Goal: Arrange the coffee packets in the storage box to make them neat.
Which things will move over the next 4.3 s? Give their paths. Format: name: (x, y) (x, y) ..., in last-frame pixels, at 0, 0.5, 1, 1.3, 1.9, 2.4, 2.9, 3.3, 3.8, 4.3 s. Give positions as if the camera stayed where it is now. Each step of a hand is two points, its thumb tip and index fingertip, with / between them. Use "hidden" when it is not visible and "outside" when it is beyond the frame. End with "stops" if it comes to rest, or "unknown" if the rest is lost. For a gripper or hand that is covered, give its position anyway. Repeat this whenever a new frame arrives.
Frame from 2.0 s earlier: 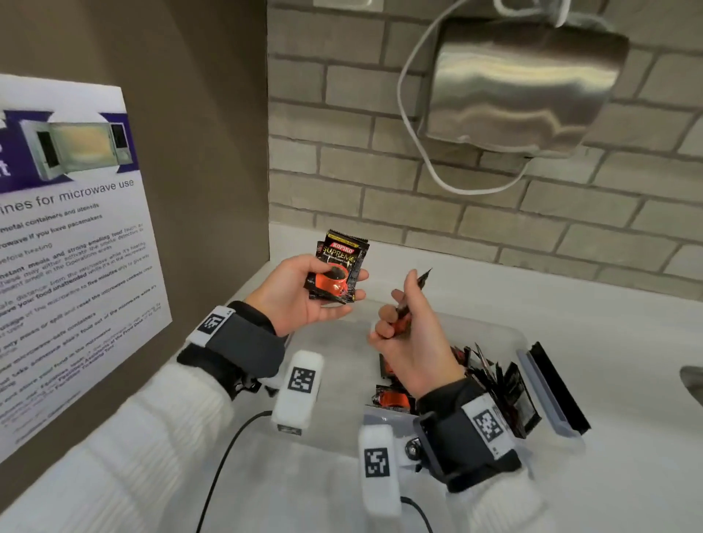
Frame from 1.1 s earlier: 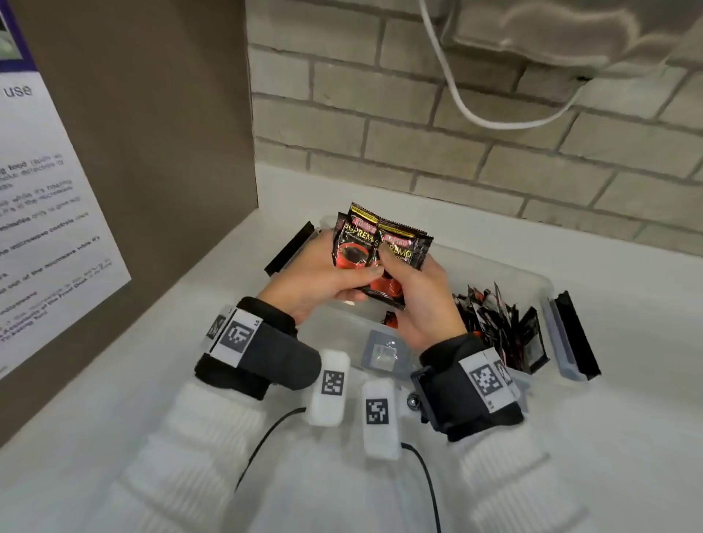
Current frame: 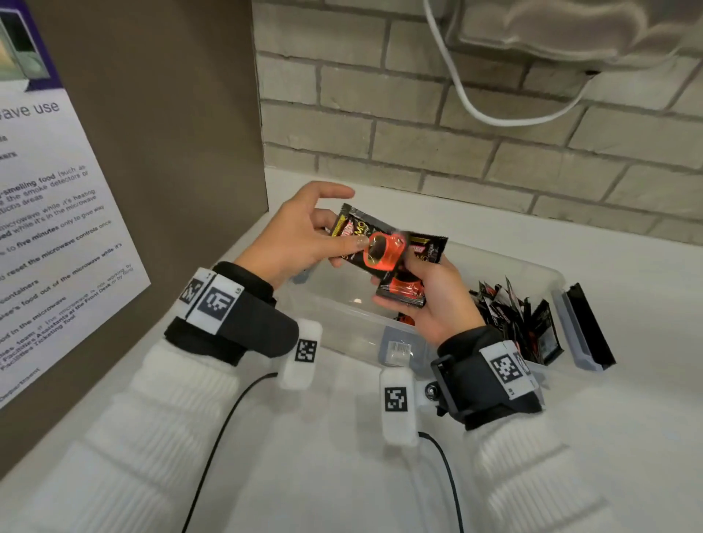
bunch of black and orange coffee packets: (390, 257) (400, 254) (370, 240) (372, 242) (378, 244) (384, 225) (381, 231) (353, 279) (349, 260) (347, 260)
left hand: (363, 237)/(355, 197) (400, 226)/(379, 190) (388, 211)/(403, 226) (380, 191)/(411, 214) (396, 223)/(392, 217) (380, 232)/(377, 202) (329, 260)/(329, 242) (326, 274)/(321, 255) stops
right hand: (403, 251)/(394, 241) (391, 235)/(379, 226) (382, 216)/(409, 202) (348, 287)/(371, 180) (369, 278)/(375, 209) (385, 236)/(389, 220) (388, 239)/(386, 234) (367, 289)/(370, 284) (353, 278)/(362, 275) (359, 267)/(358, 269)

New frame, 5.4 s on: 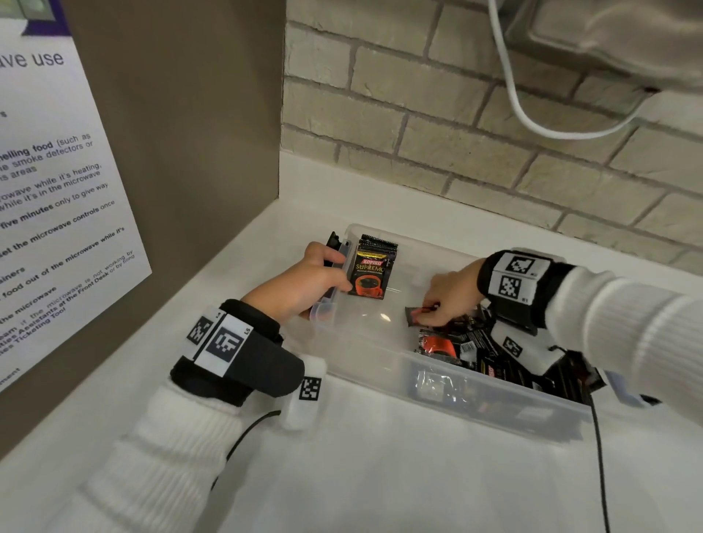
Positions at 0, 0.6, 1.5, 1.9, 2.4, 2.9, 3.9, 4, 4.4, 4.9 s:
bunch of black and orange coffee packets: hidden (448, 274) (452, 216) (414, 219) (425, 223) (452, 230) (417, 288) (421, 261) (423, 250) (424, 234)
left hand: (350, 281)/(343, 258) (352, 255)/(345, 239) (428, 239)/(427, 215) (410, 235)/(392, 206) (380, 225)/(380, 207) (370, 231)/(394, 225) (451, 220)/(465, 275) (447, 216)/(458, 251) (426, 199)/(460, 222) (436, 235)/(439, 204)
right hand: (416, 321)/(447, 324) (455, 284)/(445, 276) (471, 213)/(466, 197) (424, 231)/(417, 216) (446, 241)/(442, 224) (460, 238)/(456, 228) (428, 265)/(400, 193) (428, 238)/(427, 158) (402, 291)/(408, 187) (391, 286)/(438, 173)

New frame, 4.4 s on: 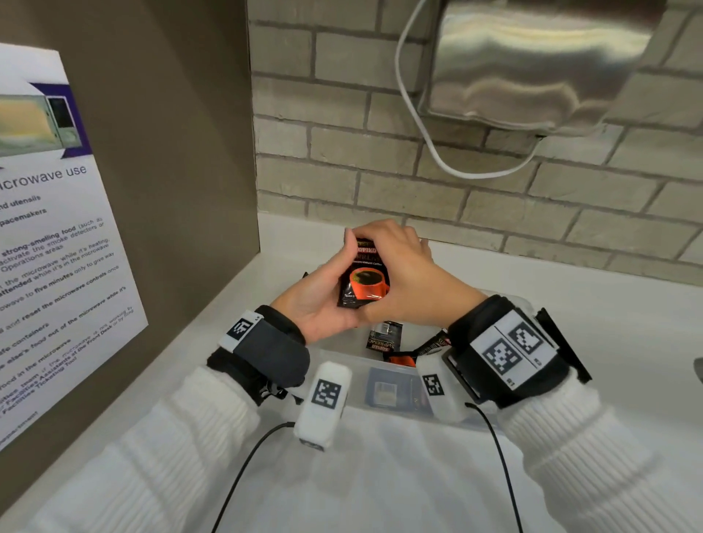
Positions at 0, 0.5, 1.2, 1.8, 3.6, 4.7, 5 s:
bunch of black and orange coffee packets: (366, 275) (368, 263) (367, 276) (348, 264) (341, 298) (340, 303) (337, 303)
left hand: (358, 235)/(393, 250) (376, 262)/(378, 239) (375, 280)/(368, 254) (345, 261)/(336, 237) (322, 291)/(319, 280) stops
right hand: (353, 309)/(349, 228) (346, 308)/(372, 216) (393, 239)/(353, 250) (352, 265)/(358, 257) (343, 321)/(346, 324) (343, 314)/(355, 323) (349, 321)/(357, 327)

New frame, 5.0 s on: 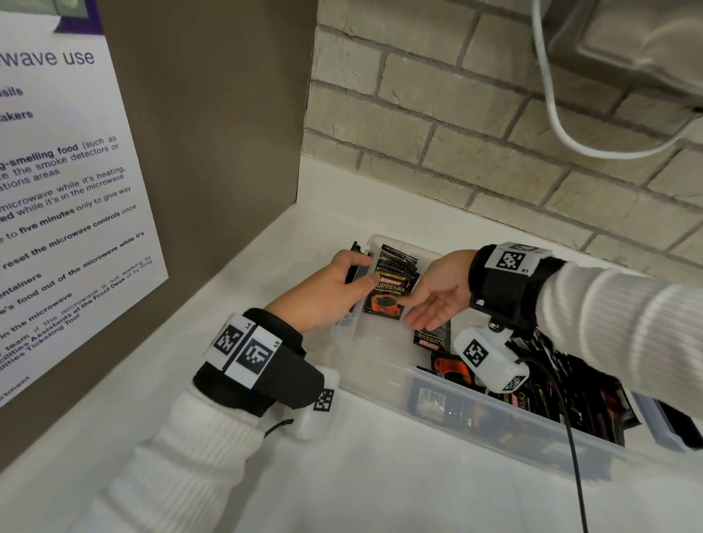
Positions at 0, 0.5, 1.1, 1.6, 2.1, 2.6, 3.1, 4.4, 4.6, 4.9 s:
bunch of black and orange coffee packets: (390, 287) (388, 286) (396, 316) stops
bunch of black and orange coffee packets: hidden hidden hidden hidden hidden (425, 349) (507, 252) (398, 259) (402, 260) (404, 271)
left hand: (376, 271)/(372, 254) (378, 271)/(371, 257) (376, 271)/(371, 255) (375, 270)/(371, 255) (375, 271)/(371, 255) (374, 273)/(368, 257) (371, 227)/(380, 213) (388, 243)/(379, 229) (391, 251)/(380, 231) (410, 263)/(397, 241)
right hand: (397, 308)/(405, 317) (386, 283)/(400, 295) (399, 305)/(405, 309) (455, 350)/(422, 310) (428, 365)/(417, 336) (440, 362)/(423, 349) (522, 268)/(510, 253) (472, 290)/(456, 262) (450, 288)/(459, 249) (436, 288)/(469, 238)

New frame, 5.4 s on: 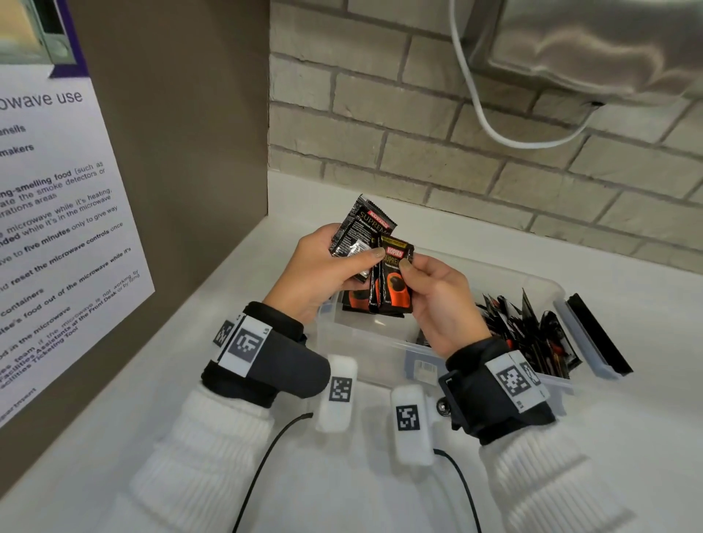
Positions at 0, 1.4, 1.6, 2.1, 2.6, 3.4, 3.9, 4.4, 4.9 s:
bunch of black and orange coffee packets: (373, 254) (377, 216) (380, 237) (354, 245) (354, 250) (382, 259) (371, 296) (353, 291) (354, 291)
left hand: (383, 250)/(374, 234) (377, 222)/(358, 176) (369, 206)/(351, 186) (373, 213)/(397, 227) (383, 251)/(397, 245) (356, 263)/(341, 239) (349, 279)/(339, 266) (349, 280)/(340, 261) (348, 279)/(338, 259)
right hand: (400, 265)/(388, 255) (392, 217)/(376, 216) (377, 244)/(375, 216) (341, 280)/(359, 190) (342, 295)/(358, 210) (391, 272)/(392, 270) (387, 290)/(387, 288) (365, 290)/(369, 287) (355, 302)/(354, 297)

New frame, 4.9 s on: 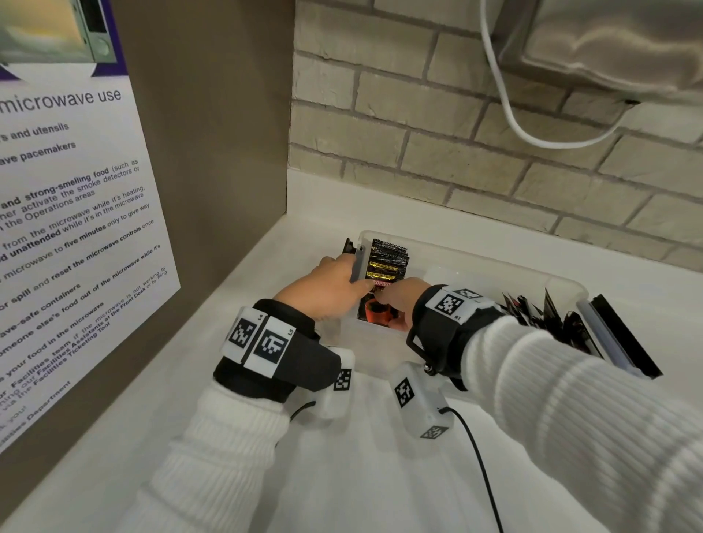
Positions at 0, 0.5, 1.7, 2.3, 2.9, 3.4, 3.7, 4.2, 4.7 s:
bunch of black and orange coffee packets: hidden (460, 332) (462, 339) (446, 260) (408, 235) (397, 215) (375, 228) (398, 244) (392, 242)
left hand: (371, 279)/(360, 259) (374, 277)/(368, 261) (375, 276)/(364, 260) (432, 222)/(440, 229) (416, 230)/(419, 211) (402, 216)/(408, 197) (373, 216)/(371, 206) (373, 231)/(363, 196) (371, 234)/(362, 201)
right hand: (376, 303)/(374, 297) (448, 285)/(445, 269) (465, 360)/(444, 350) (457, 265)/(444, 241) (446, 214)/(457, 208) (411, 201)/(426, 195) (413, 246)/(412, 217) (412, 251)/(417, 239) (413, 257)/(415, 240)

